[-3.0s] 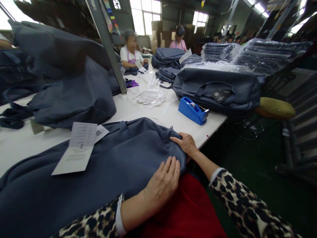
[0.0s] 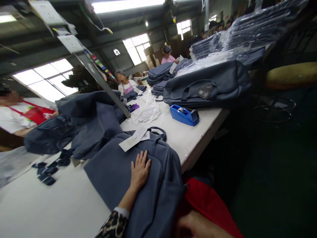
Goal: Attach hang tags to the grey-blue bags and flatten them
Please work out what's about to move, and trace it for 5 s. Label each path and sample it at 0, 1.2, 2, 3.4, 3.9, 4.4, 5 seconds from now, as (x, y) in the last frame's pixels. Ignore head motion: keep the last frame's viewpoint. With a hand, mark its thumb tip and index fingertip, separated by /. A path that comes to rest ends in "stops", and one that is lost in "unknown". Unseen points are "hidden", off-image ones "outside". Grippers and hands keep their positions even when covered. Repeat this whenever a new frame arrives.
grey-blue bag with white hang tags: (136, 180) (137, 179) (138, 178) (128, 168) (122, 168) (117, 168) (138, 172)

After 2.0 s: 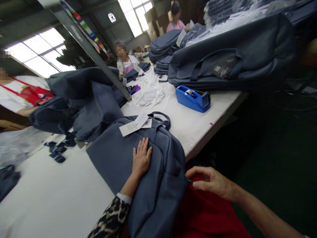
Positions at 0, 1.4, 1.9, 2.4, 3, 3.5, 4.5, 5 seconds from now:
grey-blue bag with white hang tags: (138, 171) (128, 157) (122, 157) (117, 156) (139, 160) (136, 156) (139, 149) (139, 150)

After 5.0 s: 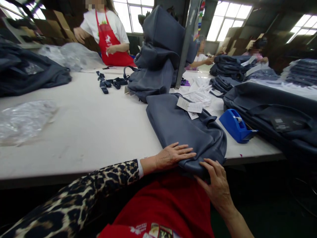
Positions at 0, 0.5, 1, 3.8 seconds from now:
grey-blue bag with white hang tags: (184, 131) (184, 131) (183, 132) (158, 142)
left hand: (182, 163)/(193, 155) (182, 166)/(192, 156) (185, 167)/(195, 160) (163, 119)/(159, 110)
right hand: (200, 174)/(203, 165) (201, 170)/(199, 175) (197, 178)/(199, 175) unknown

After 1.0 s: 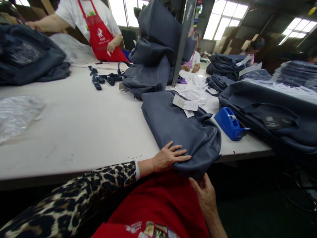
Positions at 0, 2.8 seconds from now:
grey-blue bag with white hang tags: (179, 130) (154, 140)
left hand: (180, 164)/(190, 158) (159, 117)/(155, 107)

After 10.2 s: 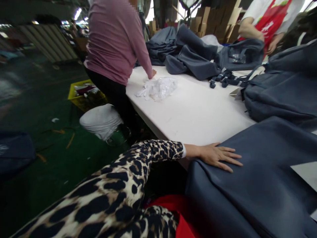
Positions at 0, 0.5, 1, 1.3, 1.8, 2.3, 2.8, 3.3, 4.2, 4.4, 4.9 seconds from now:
grey-blue bag with white hang tags: (272, 178) (274, 183) (257, 188) (275, 204) (281, 209) (272, 205) (259, 192) (257, 185) (285, 212) (298, 222) outside
left hand: (231, 171)/(241, 165) (229, 171)/(240, 167) (231, 171)/(243, 166) (260, 183)/(257, 174) (264, 227)/(286, 220) (261, 222)/(284, 218) (259, 228)/(290, 226) (250, 223)/(283, 220) (199, 168)/(197, 163) (201, 180)/(202, 173) (248, 226)/(251, 232)

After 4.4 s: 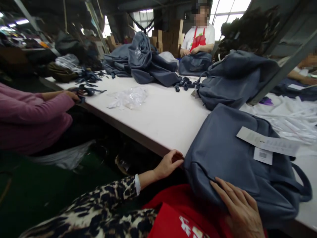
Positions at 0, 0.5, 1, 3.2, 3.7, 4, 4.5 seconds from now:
grey-blue bag with white hang tags: (238, 159) (254, 169) (275, 179) (273, 190) (225, 178) (221, 163) (220, 159)
left hand: (184, 161)/(184, 157) (219, 178)/(222, 181) (262, 216)/(263, 214) (223, 172)/(231, 169) (194, 181)/(200, 170) (202, 174)/(208, 169) (229, 121)/(226, 122)
right hand: (234, 208)/(212, 184) outside/(257, 208) outside/(282, 230) unknown

